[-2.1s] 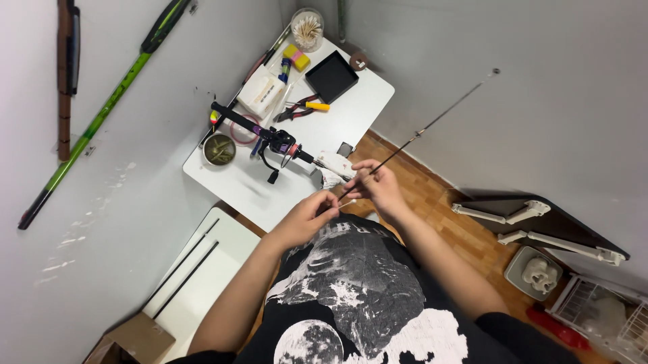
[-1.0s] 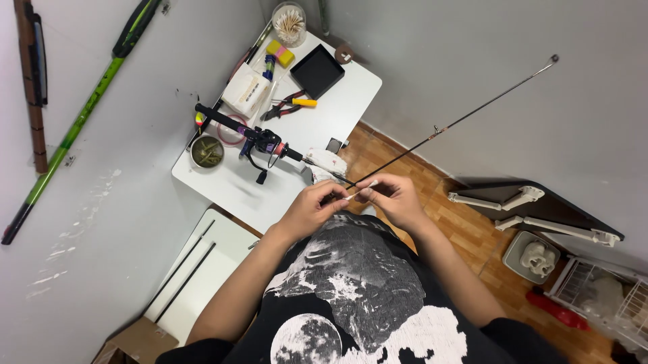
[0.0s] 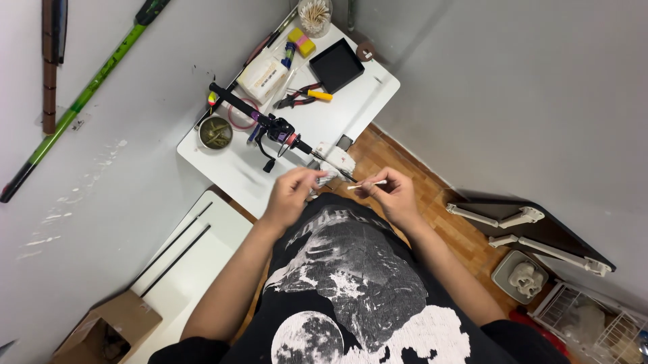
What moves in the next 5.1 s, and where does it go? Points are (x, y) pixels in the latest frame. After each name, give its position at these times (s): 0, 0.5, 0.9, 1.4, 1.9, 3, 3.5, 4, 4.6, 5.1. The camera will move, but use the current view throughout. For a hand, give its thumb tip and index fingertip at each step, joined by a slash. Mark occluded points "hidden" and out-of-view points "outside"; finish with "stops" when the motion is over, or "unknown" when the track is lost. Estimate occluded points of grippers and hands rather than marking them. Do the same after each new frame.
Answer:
thin black fishing rod tip section: (345, 108) (313, 85) (330, 87) (305, 144) (221, 197) (235, 233) (228, 228) (228, 227) (220, 214) (217, 217)
cotton swab: (367, 184) (366, 179) (388, 179) (411, 197) (423, 167) (394, 175) (392, 179) (396, 173) stops
left hand: (313, 178)/(324, 173) (316, 104)/(325, 78) (339, 105)/(339, 83) (355, 163)/(358, 150) (357, 183)/(365, 184) (356, 177)/(362, 169) (355, 179)/(362, 172) (356, 181)/(363, 176) (352, 176)/(359, 172) (350, 174)/(357, 171)
right hand: (366, 185)/(369, 186) (367, 176)/(364, 177) (397, 172)/(389, 176) (417, 189)/(413, 195) (422, 166)/(418, 169) (397, 176)/(396, 166) (395, 182)/(393, 171) (396, 176)/(395, 171) (401, 175)/(401, 171) (398, 170)/(396, 168)

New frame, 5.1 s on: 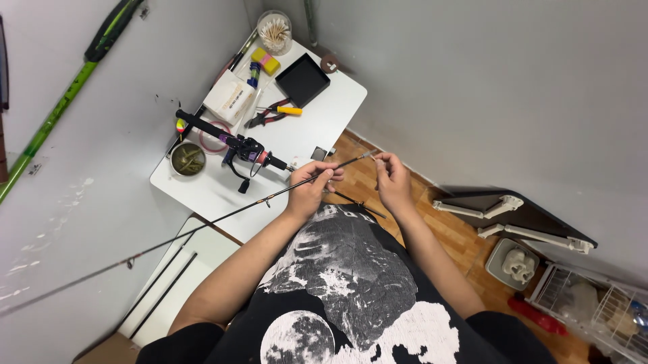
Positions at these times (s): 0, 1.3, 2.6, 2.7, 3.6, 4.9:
thin black fishing rod tip section: (200, 227) (209, 232) (200, 235) (200, 237) (197, 232) (251, 126)
cotton swab: (378, 163) (369, 160) (371, 162) (371, 162) (374, 168) (398, 188)
right hand: (376, 161)/(374, 160) (370, 160)/(369, 160) (372, 165)/(372, 162) (374, 165)/(371, 162) (376, 168)/(372, 168) (394, 189)/(398, 202)

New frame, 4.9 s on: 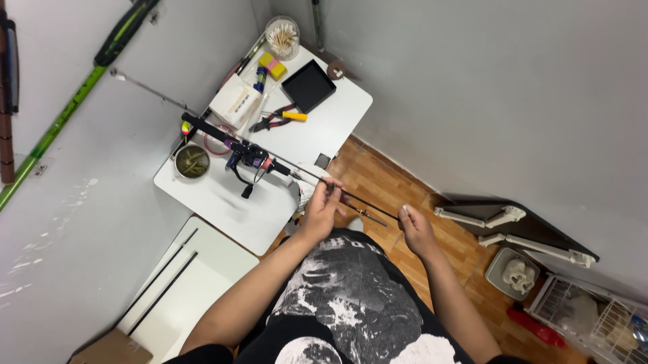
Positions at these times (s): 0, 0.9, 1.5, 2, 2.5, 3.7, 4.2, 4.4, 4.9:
thin black fishing rod tip section: (258, 148) (321, 137) (323, 124) (316, 107) (315, 109) stops
cotton swab: (404, 210) (391, 215) (364, 188) (344, 206) (341, 215) (340, 212) stops
left hand: (339, 191)/(343, 189) (342, 165)/(342, 154) (351, 179)/(358, 168) (328, 164)/(338, 156) (326, 164)/(336, 155) (326, 167)/(336, 158) (323, 167)/(338, 157) (322, 166)/(339, 161) (326, 167)/(338, 166)
right hand: (400, 211)/(403, 224) (387, 215)/(378, 225) (361, 190)/(356, 198) (347, 202)/(347, 200) (340, 211)/(342, 208) stops

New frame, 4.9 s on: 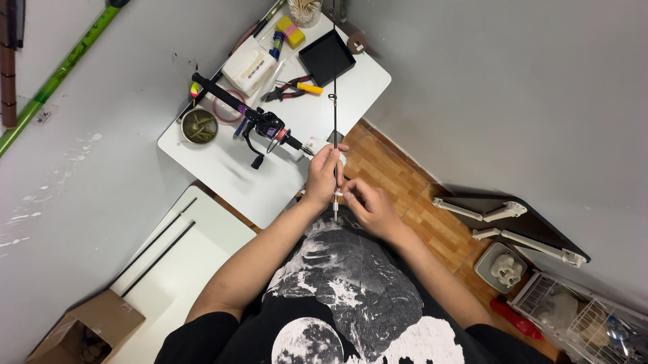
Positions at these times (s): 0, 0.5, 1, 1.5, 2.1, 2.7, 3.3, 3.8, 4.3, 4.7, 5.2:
thin black fishing rod tip section: (335, 89) (322, 89) (312, 123) (397, 137) (405, 148) (411, 148) (403, 139) (396, 136) (396, 134) (399, 131) (396, 136)
cotton swab: (344, 194) (352, 188) (350, 188) (357, 182) (360, 189) (369, 184) (375, 178) (354, 186) (361, 183) stops
left hand: (336, 149)/(348, 149) (317, 155)/(323, 157) (278, 212)/(277, 219) (316, 217)/(310, 218) (343, 195)/(350, 189) (350, 190)/(355, 185) (345, 185)/(352, 184) (342, 184)/(348, 183) stops
right hand: (346, 194)/(346, 191) (353, 187)/(353, 188) (351, 188)/(350, 189) (358, 182)/(359, 182) (360, 190)/(360, 188) (369, 185)/(372, 183) (372, 180)/(376, 178) (355, 187)/(359, 185) (360, 184)/(362, 181) stops

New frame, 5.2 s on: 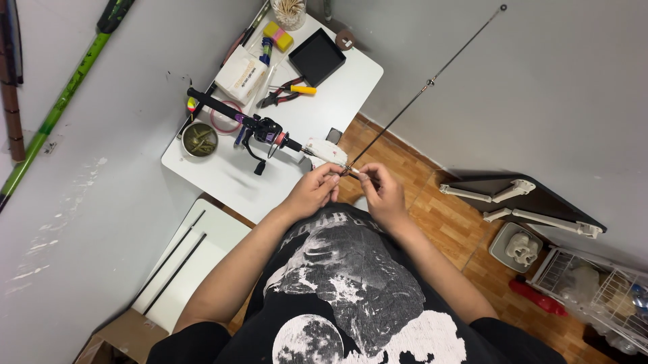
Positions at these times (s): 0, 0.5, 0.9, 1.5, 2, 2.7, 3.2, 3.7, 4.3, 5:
thin black fishing rod tip section: (390, 124) (397, 135) (394, 134) (392, 132) (392, 136) (391, 135) (392, 136) stops

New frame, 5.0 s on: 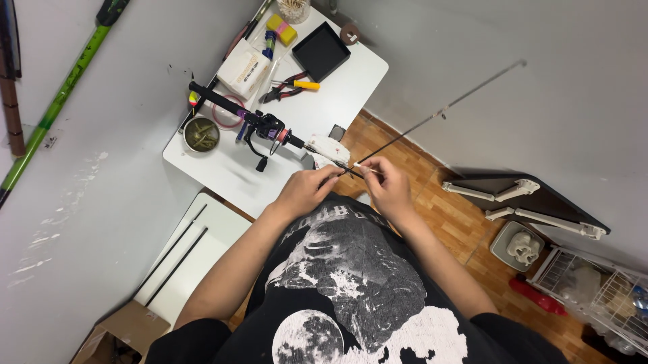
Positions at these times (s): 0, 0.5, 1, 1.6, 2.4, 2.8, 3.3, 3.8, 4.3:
thin black fishing rod tip section: (399, 138) (403, 134) (401, 142) (383, 171) (314, 175) (288, 161) (280, 167) stops
cotton swab: (368, 169) (366, 182) (361, 181) (396, 154) (366, 162) (355, 181) (369, 172) (373, 175) (365, 180)
left hand: (337, 179)/(341, 171) (337, 179)/(342, 173) (333, 180)/(337, 174) (315, 193)/(318, 190) (358, 181)/(353, 154) (308, 153)/(325, 153) (294, 155)/(310, 153) (300, 155)/(317, 155) (309, 161)/(319, 153)
right hand: (362, 169)/(363, 168) (360, 179)/(361, 178) (355, 183)/(355, 179) (401, 153)/(396, 152) (373, 161)/(365, 163) (353, 183)/(348, 182) (371, 170)/(365, 163) (379, 171)/(370, 183) (359, 180)/(359, 177)

